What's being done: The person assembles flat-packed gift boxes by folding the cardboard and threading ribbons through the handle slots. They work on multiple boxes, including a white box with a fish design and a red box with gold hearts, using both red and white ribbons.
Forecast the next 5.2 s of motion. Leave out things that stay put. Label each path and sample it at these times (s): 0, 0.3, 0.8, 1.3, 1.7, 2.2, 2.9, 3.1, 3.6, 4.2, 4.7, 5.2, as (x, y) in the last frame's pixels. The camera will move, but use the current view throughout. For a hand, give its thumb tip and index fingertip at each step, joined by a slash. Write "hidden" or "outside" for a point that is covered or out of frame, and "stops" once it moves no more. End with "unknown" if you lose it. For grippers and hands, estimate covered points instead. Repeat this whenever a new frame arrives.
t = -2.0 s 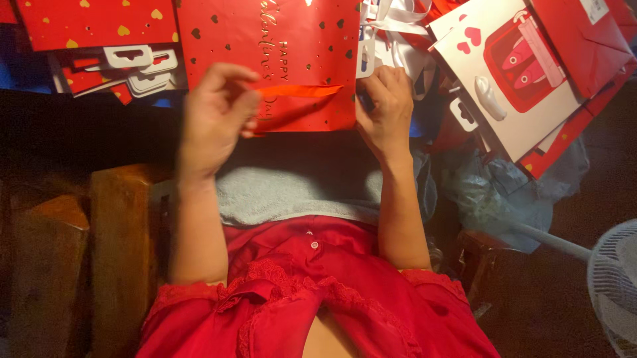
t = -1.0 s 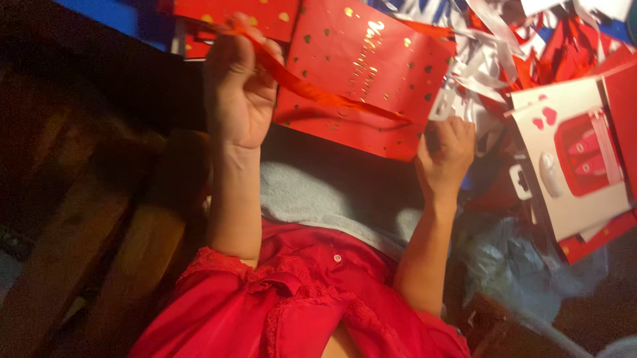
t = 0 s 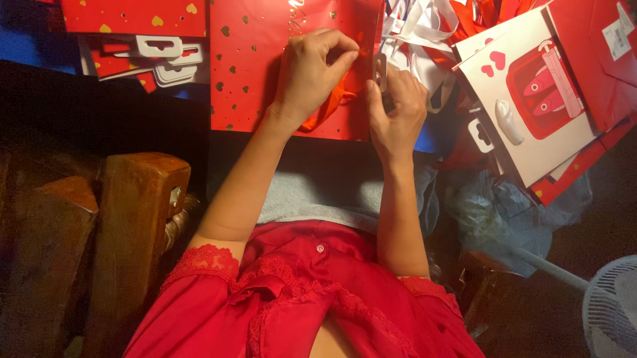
red Valentine's Day gift bag with small dark-gold hearts: (292, 65) (293, 70) (298, 74) (301, 78) (300, 77) (299, 78) (302, 79) (301, 79) (301, 77) (294, 80) (293, 79) (300, 79)
red satin ribbon: (331, 103) (329, 107) (336, 105) (338, 104) (343, 102) (338, 101) (331, 48) (335, 45) (337, 50) (347, 57) (320, 56) (332, 59)
left hand: (356, 49)/(353, 46) (355, 57)/(352, 52) (364, 51)/(363, 38) (371, 61)/(368, 49) (363, 69)/(371, 48) (359, 70)/(364, 48) (294, 22)/outside (304, 24)/(317, 6) (308, 31)/(316, 8) (340, 65)/(335, 41) (297, 51)/(293, 33) (323, 51)/(342, 65)
right hand: (369, 81)/(377, 63) (363, 96)/(365, 72) (371, 70)/(374, 59) (401, 63)/(396, 63) (375, 73)/(381, 52) (372, 73)/(375, 56) (390, 67)/(389, 65) (380, 70)/(387, 51) (403, 57)/(401, 52) (392, 68)/(390, 62) (401, 65)/(392, 62) (404, 64)/(394, 56)

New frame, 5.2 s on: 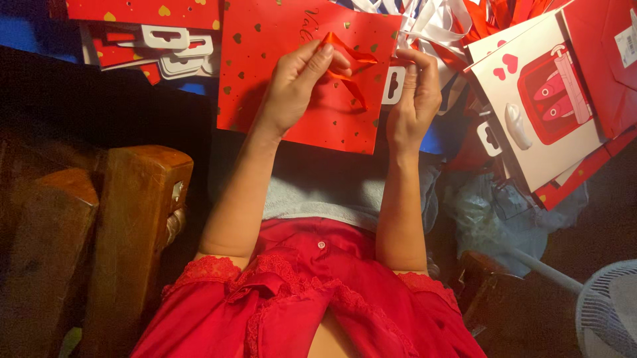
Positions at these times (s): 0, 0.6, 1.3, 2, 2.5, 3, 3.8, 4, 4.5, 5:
red Valentine's Day gift bag with small dark-gold hearts: (306, 75) (295, 74) (295, 73) (294, 73) (295, 73) (295, 74) (294, 72) (294, 70) (305, 70) (348, 70)
red satin ribbon: (338, 55) (343, 56) (342, 66) (339, 71) (342, 71) (347, 76) (364, 85) (363, 82) (421, 95) (365, 89)
left hand: (331, 47)/(348, 62) (318, 71)/(326, 47) (317, 66)/(332, 51) (320, 69)/(334, 52) (330, 70)/(336, 54) (340, 66)/(339, 55) (339, 62)/(339, 55) (364, 103)/(348, 44) (352, 100)/(361, 61) (327, 140)/(352, 100)
right hand: (411, 63)/(401, 54) (417, 65)/(405, 61) (403, 71)/(409, 47) (396, 56)/(399, 53) (390, 61)/(393, 56) (393, 57)/(397, 54) (400, 59)/(402, 58) (400, 59)/(403, 56) (404, 90)/(401, 82) (328, 132)/(333, 125)

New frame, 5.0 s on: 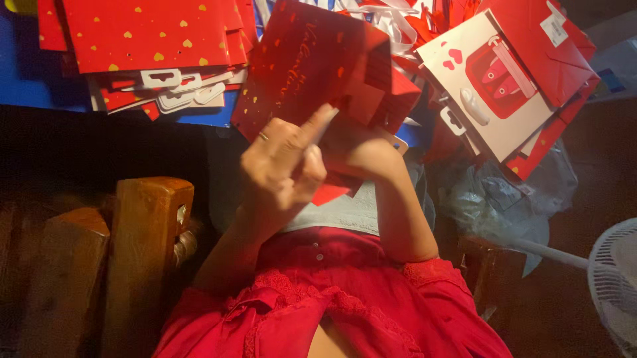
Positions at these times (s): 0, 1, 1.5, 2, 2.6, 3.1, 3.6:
red Valentine's Day gift bag with small dark-gold hearts: (323, 89) (512, 97) (509, 73) stops
red satin ribbon: (340, 103) (484, 159) (503, 133) stops
red gift bag with gold hearts: (147, 28) (147, 28) (147, 28) (147, 28) (173, 41) (247, 75) (289, 94)
red satin ribbon: hidden (313, 19) (313, 19) (313, 19) (297, 20) (361, 47) (363, 90)
left hand: (312, 147)/(326, 106) (410, 195)/(432, 174) (311, 102)/(318, 85) (211, 84)/(178, 60) (229, 65)/(217, 78) (303, 83)/(300, 89) (349, 145)/(346, 88)
right hand: (314, 148)/(319, 141) (502, 175)/(519, 151) (526, 187)/(573, 175) (395, 145)/(390, 142) (315, 26)/(313, 5) (368, 58)/(368, 49) (372, 102)/(373, 92)

